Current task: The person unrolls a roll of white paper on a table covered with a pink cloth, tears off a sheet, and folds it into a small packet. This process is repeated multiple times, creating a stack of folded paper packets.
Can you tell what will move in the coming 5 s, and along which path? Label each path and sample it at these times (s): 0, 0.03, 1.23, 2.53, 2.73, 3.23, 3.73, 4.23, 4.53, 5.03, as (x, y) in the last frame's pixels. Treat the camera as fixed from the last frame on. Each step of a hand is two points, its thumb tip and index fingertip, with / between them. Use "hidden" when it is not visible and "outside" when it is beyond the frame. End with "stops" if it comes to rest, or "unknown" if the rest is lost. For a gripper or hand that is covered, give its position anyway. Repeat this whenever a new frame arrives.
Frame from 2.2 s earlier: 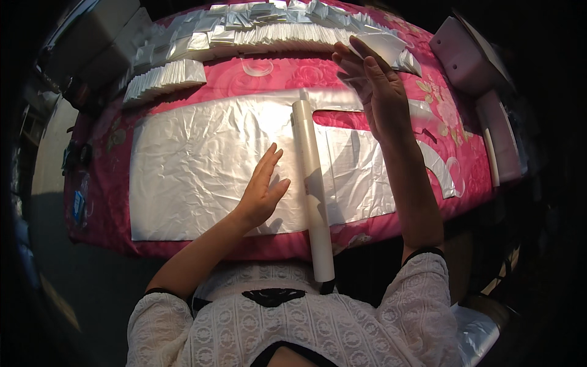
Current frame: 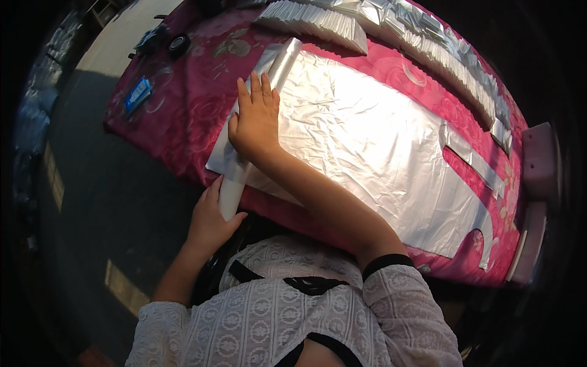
white plastic tube: (253, 127) (252, 127) (334, 161) (303, 203) (289, 210) (321, 209) (372, 165) (385, 167) (460, 185) (370, 189)
thin white apron-shaped sheet: (258, 115) (256, 115) (357, 142) (336, 193) (354, 181) (375, 171) (367, 176) (365, 179) (368, 180) (366, 174)
left hand: (245, 214)/(222, 177) (247, 216)/(227, 179) (323, 197)/(322, 191) (281, 248)/(280, 237) (266, 252)/(268, 241) (265, 216)/(280, 190) (332, 255)/(357, 218) (333, 261)/(355, 222) (333, 260)/(357, 222) (342, 245)/(362, 227)
right hand: (234, 113)/(244, 79) (239, 113)/(257, 79) (358, 132)/(358, 119) (388, 151)/(388, 156) (414, 140)/(412, 143) (436, 134)/(435, 134) (407, 120)/(406, 124) (398, 181)/(403, 157) (456, 190)/(467, 176) (378, 202)/(379, 179)

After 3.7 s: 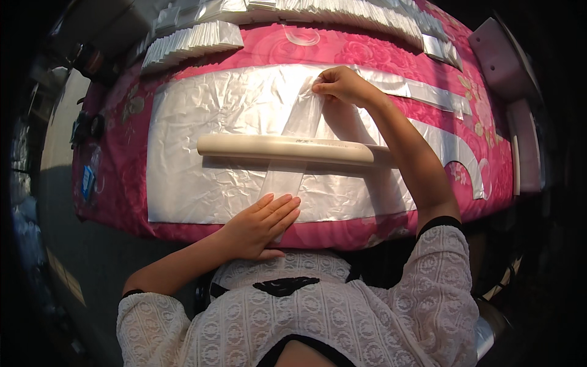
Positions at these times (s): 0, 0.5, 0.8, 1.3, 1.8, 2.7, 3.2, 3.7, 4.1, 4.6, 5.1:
white plastic tube: (298, 150) (311, 145) (410, 124) (300, 176) (314, 89) stops
thin white apron-shaped sheet: (289, 165) (290, 169) (292, 169) (290, 164) (292, 168) (293, 208) (289, 146) (289, 146) (305, 197) (298, 207) (296, 207)
left hand: (286, 256)/(296, 211) (294, 260)/(299, 214) (293, 259)/(299, 214) (300, 240)/(311, 216) (294, 247)/(311, 227) (279, 231)/(288, 191) (280, 187)/(267, 147) (301, 212)/(289, 167) (289, 195)/(279, 157) (291, 200)/(295, 189) (293, 214)/(298, 194)
right hand: (314, 87)/(317, 91) (326, 154)/(315, 129) (405, 132)/(411, 112) (312, 186)/(295, 164) (324, 102)/(313, 76) (309, 203)/(295, 192) (302, 161)/(309, 172) (300, 171)/(312, 174) (319, 193)/(314, 182) (306, 197)/(301, 189) (306, 198)/(300, 190)

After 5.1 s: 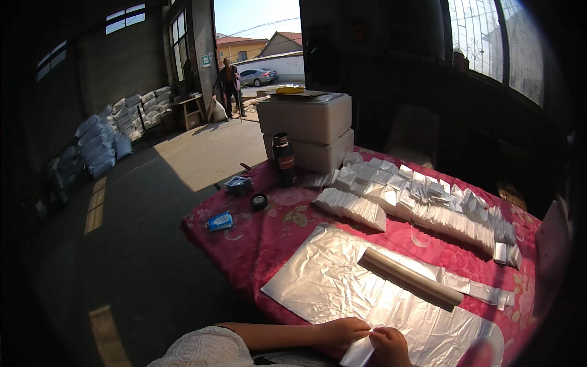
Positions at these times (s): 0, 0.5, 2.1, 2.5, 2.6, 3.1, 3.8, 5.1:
white plastic tube: (411, 276) (411, 276) (416, 277) (413, 294) (400, 324) (419, 309) (413, 272) (386, 276)
thin white apron-shaped sheet: (364, 341) (375, 326) (374, 323) (374, 323) (369, 330) (372, 327) (375, 321) (364, 342)
right hand: (374, 338)/(372, 333) (415, 306)/(420, 291) (423, 288)/(427, 271) (421, 313)/(427, 293) (413, 338)/(416, 319) (426, 328)/(430, 308) (422, 284)/(422, 268) (379, 346)/(370, 330)

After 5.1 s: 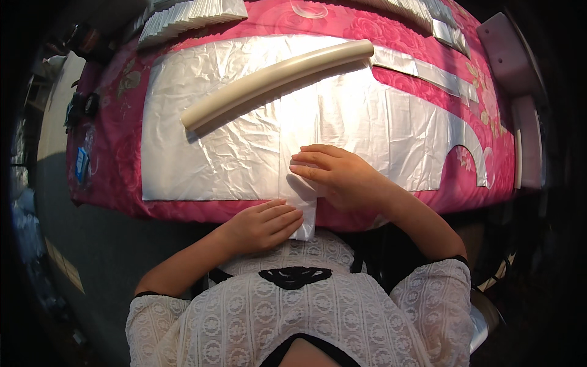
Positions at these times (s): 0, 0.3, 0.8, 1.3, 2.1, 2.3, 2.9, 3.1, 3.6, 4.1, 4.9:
thin white apron-shaped sheet: (301, 183) (300, 188) (308, 163) (300, 119) (299, 121) (304, 128) (306, 169) (307, 166) (306, 154) (305, 151) (313, 159)
left hand: (285, 231)/(299, 220) (285, 224)/(300, 202) (286, 170)/(287, 137) (310, 191)/(300, 141) (288, 161)/(292, 152) (287, 171)/(290, 163) (287, 189)/(304, 174) (282, 185)/(303, 168) (311, 150)/(332, 124) unknown
right hand: (324, 181)/(297, 165) (312, 182)/(297, 168) (318, 157)/(313, 152) (311, 139)/(320, 148) (324, 132)/(306, 116) (328, 138)/(309, 128) (328, 179)/(320, 170) (330, 172)/(323, 163) (298, 209)/(291, 183) (284, 225)/(280, 184) (324, 189)/(318, 170)

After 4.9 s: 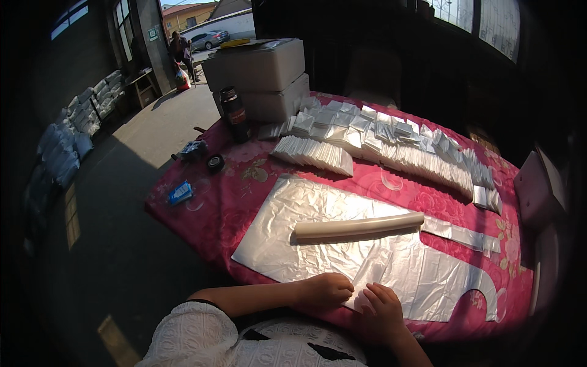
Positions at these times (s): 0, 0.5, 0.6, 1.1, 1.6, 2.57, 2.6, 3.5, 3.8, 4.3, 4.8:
thin white apron-shaped sheet: (363, 287) (367, 284) (367, 281) (363, 295) (364, 291) (370, 275) (370, 275) (367, 275) (352, 283) (305, 309) (367, 170)
left hand: (346, 299)/(348, 296) (337, 310)/(343, 306) (337, 310)/(343, 306) (343, 314)/(352, 307) (344, 305)/(356, 297) (365, 292)/(377, 265) (368, 295)/(377, 265) (359, 295)/(360, 258) (301, 319)/(305, 319) (299, 313)/(302, 303) (316, 276)/(319, 252)
right hand: (363, 308)/(365, 293) (371, 294)/(369, 287) (372, 295)/(370, 287) (368, 304)/(363, 298) (371, 306)/(367, 298) (376, 279)/(375, 291) (376, 279)/(375, 291) (366, 275)/(374, 265) (326, 286)/(342, 262) (321, 307)/(323, 303) (370, 170)/(372, 171)

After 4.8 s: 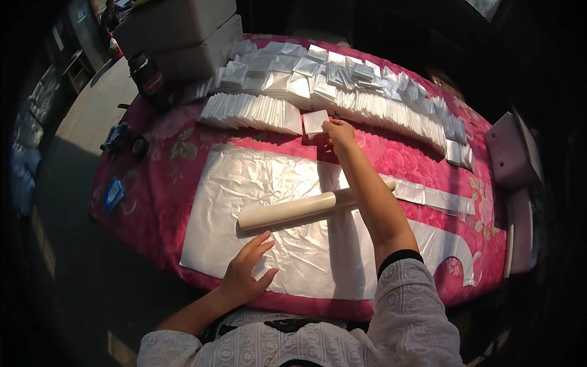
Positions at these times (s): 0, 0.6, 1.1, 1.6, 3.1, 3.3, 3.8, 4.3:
white plastic tube: (318, 205) (318, 205) (336, 225) (348, 239) (376, 260) (380, 261) (384, 265) (374, 257)
thin white apron-shaped sheet: (312, 229) (312, 229) (312, 229) (312, 229) (337, 225) (350, 234) (347, 252) (304, 226)
left hand: (274, 271)/(272, 244) (271, 262)/(274, 231) unknown
right hand: (319, 122)/(322, 122) (306, 143)/(321, 136) (338, 234)/(344, 216) (343, 245)/(353, 226) (465, 254)/(466, 251) (463, 253)/(465, 253) (357, 317)/(375, 303) (358, 314)/(366, 314)

